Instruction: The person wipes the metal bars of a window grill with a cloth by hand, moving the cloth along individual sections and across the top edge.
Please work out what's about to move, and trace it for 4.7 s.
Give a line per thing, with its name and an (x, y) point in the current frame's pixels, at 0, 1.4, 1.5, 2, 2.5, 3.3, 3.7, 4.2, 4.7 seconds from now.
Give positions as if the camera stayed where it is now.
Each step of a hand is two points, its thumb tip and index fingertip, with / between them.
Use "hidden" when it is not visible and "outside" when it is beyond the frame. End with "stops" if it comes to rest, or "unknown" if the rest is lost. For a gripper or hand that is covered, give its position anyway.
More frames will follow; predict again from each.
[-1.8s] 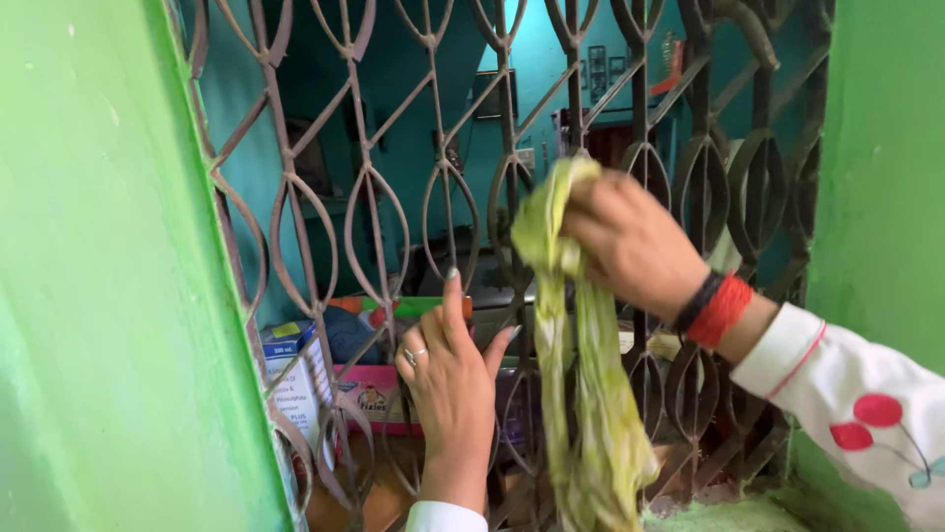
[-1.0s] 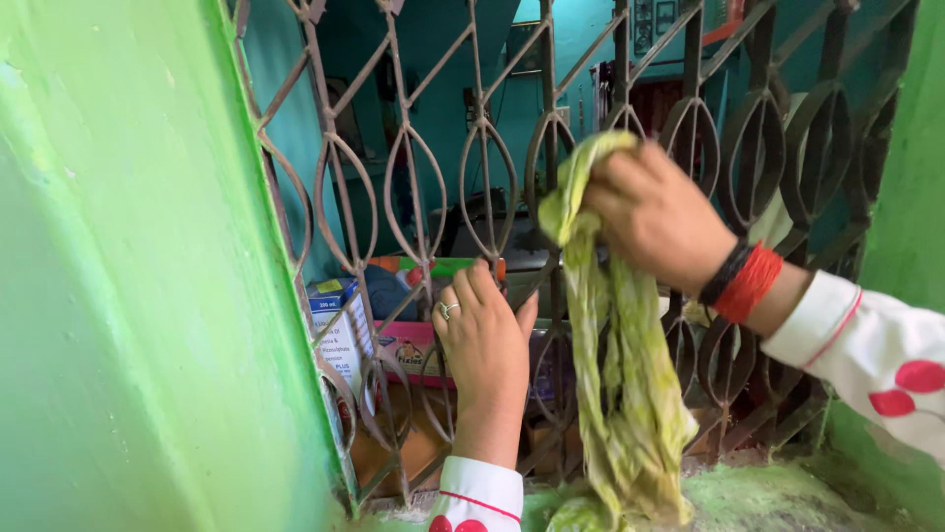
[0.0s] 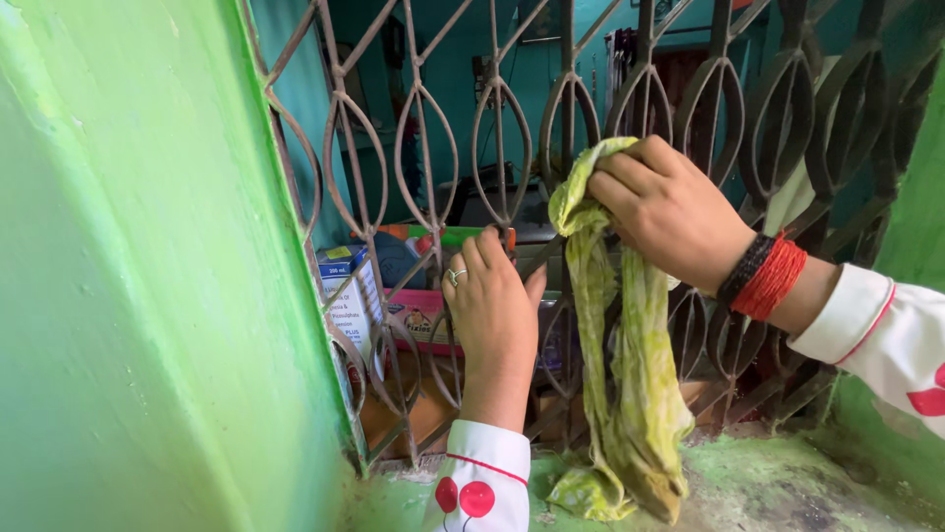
yellow-green patterned cloth: (635, 325) (640, 324) (640, 323) (623, 307) (649, 263) (625, 255) (593, 280) (600, 296) (647, 256)
right hand: (616, 204)/(598, 179) (591, 201)/(596, 181) (604, 207)/(596, 187) (611, 233)/(597, 202) (607, 162)/(592, 116) (594, 132)/(575, 98) (566, 184)/(543, 165) (600, 260)/(576, 212) (607, 163)/(609, 88)

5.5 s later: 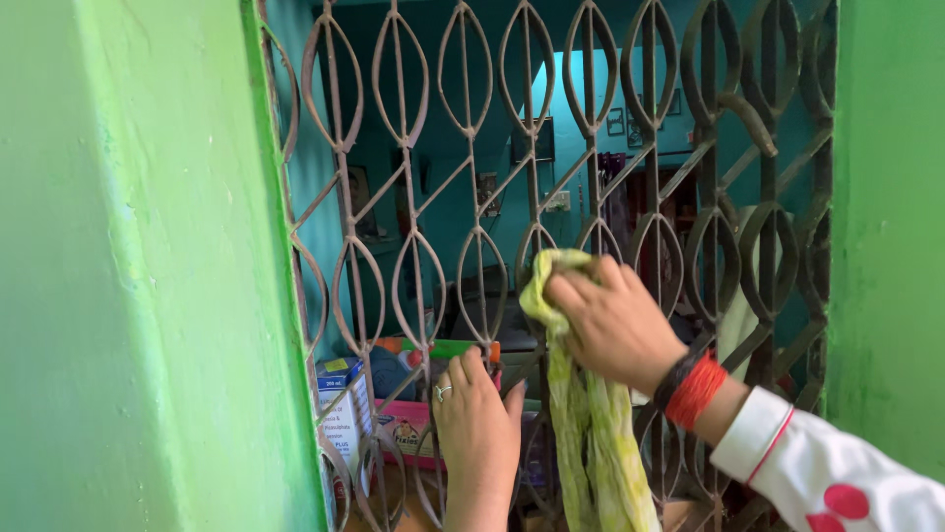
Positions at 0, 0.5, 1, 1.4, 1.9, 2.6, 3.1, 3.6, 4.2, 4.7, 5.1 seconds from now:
yellow-green patterned cloth: (594, 402) (578, 432) (560, 425) (565, 422) (571, 454) (582, 432) (591, 424) (590, 430) (590, 404) (583, 396) (591, 388)
right hand: (570, 334)/(565, 299) (576, 363)/(560, 319) (545, 361)/(530, 285) (560, 376)/(537, 307) (580, 410)/(537, 346) (562, 348)/(547, 296) (577, 325)/(547, 277) (579, 361)/(550, 303) (577, 324)/(541, 291) (581, 325)/(541, 285) (585, 295)/(546, 271)

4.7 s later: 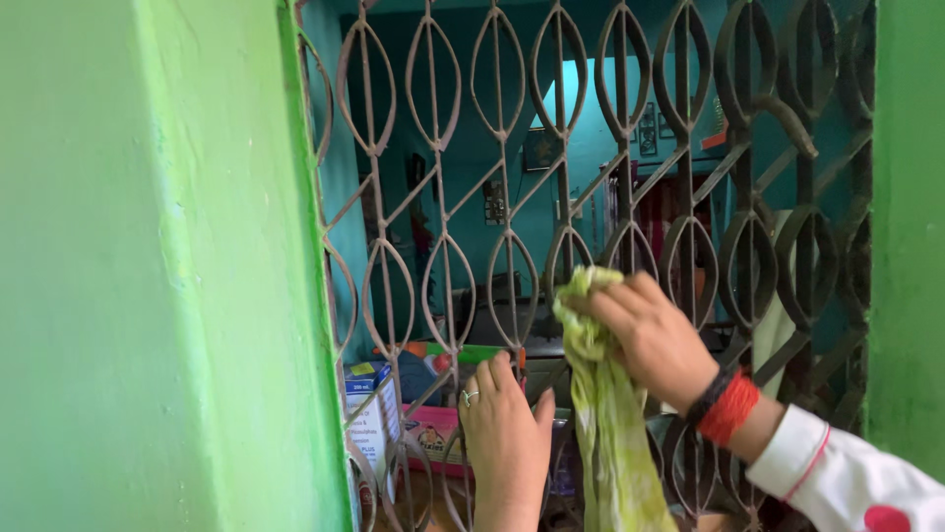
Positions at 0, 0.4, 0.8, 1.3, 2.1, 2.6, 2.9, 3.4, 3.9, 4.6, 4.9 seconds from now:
yellow-green patterned cloth: (608, 406) (616, 399) (608, 386) (620, 399) (609, 406) (626, 425) (624, 432) (628, 411) (605, 428) (588, 359) (567, 353)
left hand: (549, 396)/(504, 358) (549, 396)/(505, 358) (546, 392)/(504, 358) (544, 393)/(505, 360) (541, 391)/(501, 354) (542, 393)/(503, 358) (541, 389)/(502, 354) (540, 388)/(500, 355) (544, 393)/(503, 356) (579, 348)/(564, 293) (565, 268)/(534, 241)
right hand: (606, 335)/(567, 295) (610, 305)/(570, 281) (610, 311)/(566, 265) (604, 292)/(574, 258) (593, 296)/(571, 271) (612, 322)/(579, 297) (615, 338)/(582, 288) (614, 265)/(577, 239) (633, 374)/(599, 318) (633, 266)/(588, 281) (618, 204)/(665, 159)

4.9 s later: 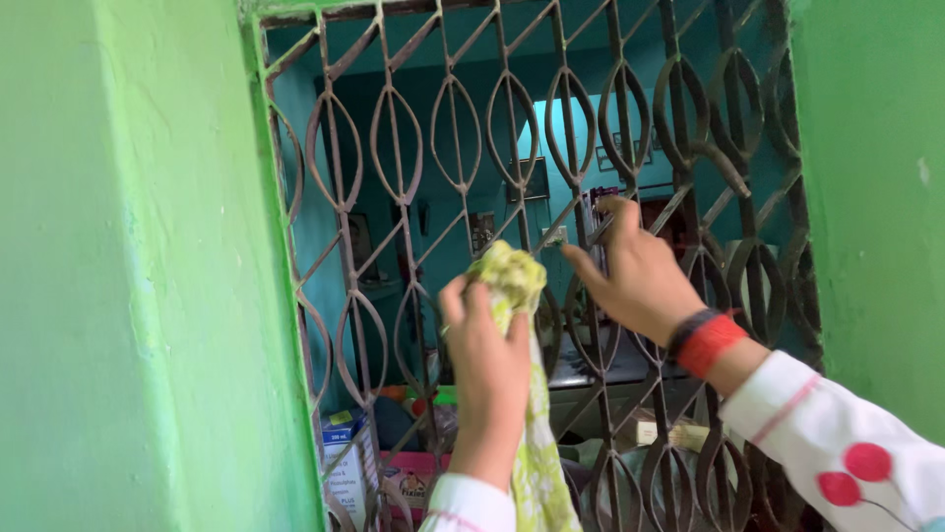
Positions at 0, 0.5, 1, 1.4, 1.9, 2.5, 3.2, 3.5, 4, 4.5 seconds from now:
yellow-green patterned cloth: (529, 392) (560, 412) (580, 411) (596, 437) (601, 438) (588, 416) (605, 445) (603, 501) (593, 460) (586, 458)
left hand: (523, 311)/(494, 287) (541, 344)/(529, 309) (551, 308)/(521, 283) (562, 380)/(537, 347) (569, 347)/(542, 329) (571, 285)/(539, 271) (573, 305)/(548, 288) (569, 385)/(565, 349) (564, 314)/(552, 290) (563, 317)/(548, 291)
right hand: (570, 248)/(612, 204) (568, 240)/(602, 208) (571, 265)/(608, 201) (568, 268)/(609, 194) (573, 272)/(611, 199) (576, 274)/(614, 201) (580, 277)/(617, 203) (580, 272)/(618, 197) (579, 270)/(617, 196) (570, 268)/(608, 192)

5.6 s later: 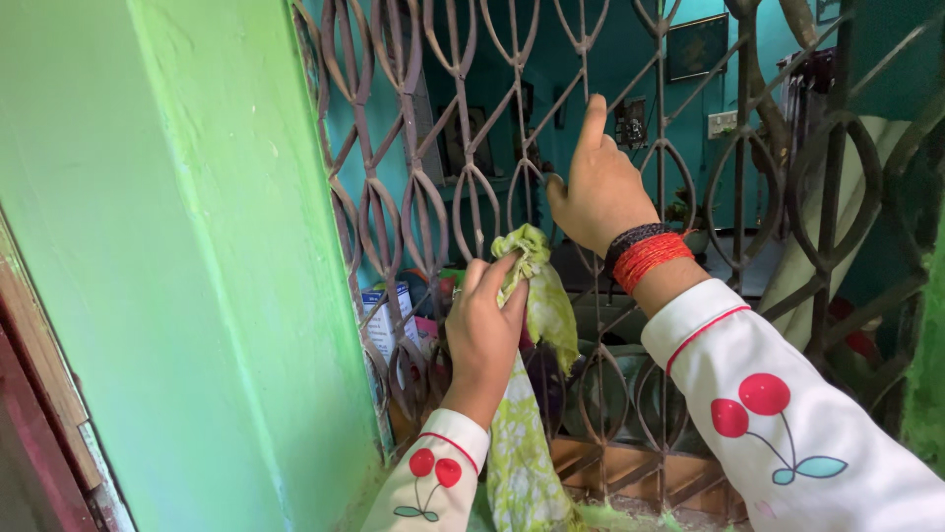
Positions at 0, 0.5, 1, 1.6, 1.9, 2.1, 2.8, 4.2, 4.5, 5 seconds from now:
yellow-green patterned cloth: (520, 381) (534, 364) (523, 339) (495, 323) (493, 355) (484, 344) (505, 348) (523, 363) (523, 365) (530, 362)
left hand: (526, 282)/(512, 254) (538, 241)/(522, 215) (538, 253)/(530, 219) (518, 196)/(508, 162) (516, 276)/(509, 247) (516, 240)/(512, 209) (532, 223)/(512, 206) (535, 248)/(525, 229) (535, 249)/(524, 230) (537, 265)/(523, 252)

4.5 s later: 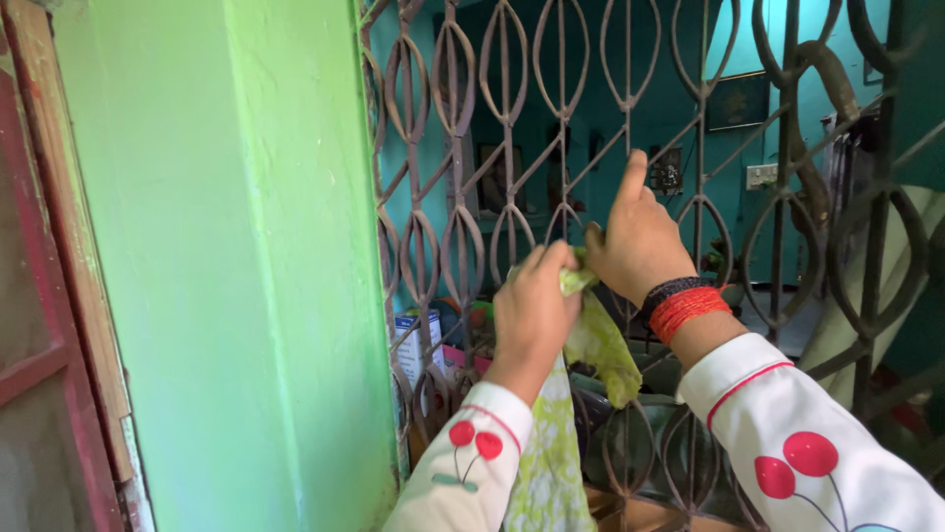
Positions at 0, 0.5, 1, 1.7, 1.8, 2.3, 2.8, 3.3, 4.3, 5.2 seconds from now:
yellow-green patterned cloth: (557, 396) (565, 393) (561, 393) (562, 401) (564, 405) (561, 403) (572, 360) (641, 386) (626, 367) (627, 351)
left hand: (575, 282)/(566, 263) (576, 298)/(564, 285) (575, 278)/(564, 265) (575, 296)/(562, 278) (575, 305)/(561, 283) (562, 363)/(540, 343) (591, 309)/(603, 305) (563, 243)/(531, 194) (563, 221)/(534, 189) (559, 219)/(528, 189)
right hand: (591, 230)/(649, 150) (593, 232)/(651, 152) (593, 231)/(649, 150) (593, 230)/(649, 149) (594, 229)/(650, 148) (616, 277)/(667, 206) (564, 355)/(585, 292) (629, 332)/(603, 281) (625, 306)/(601, 288) (626, 279)/(603, 255)

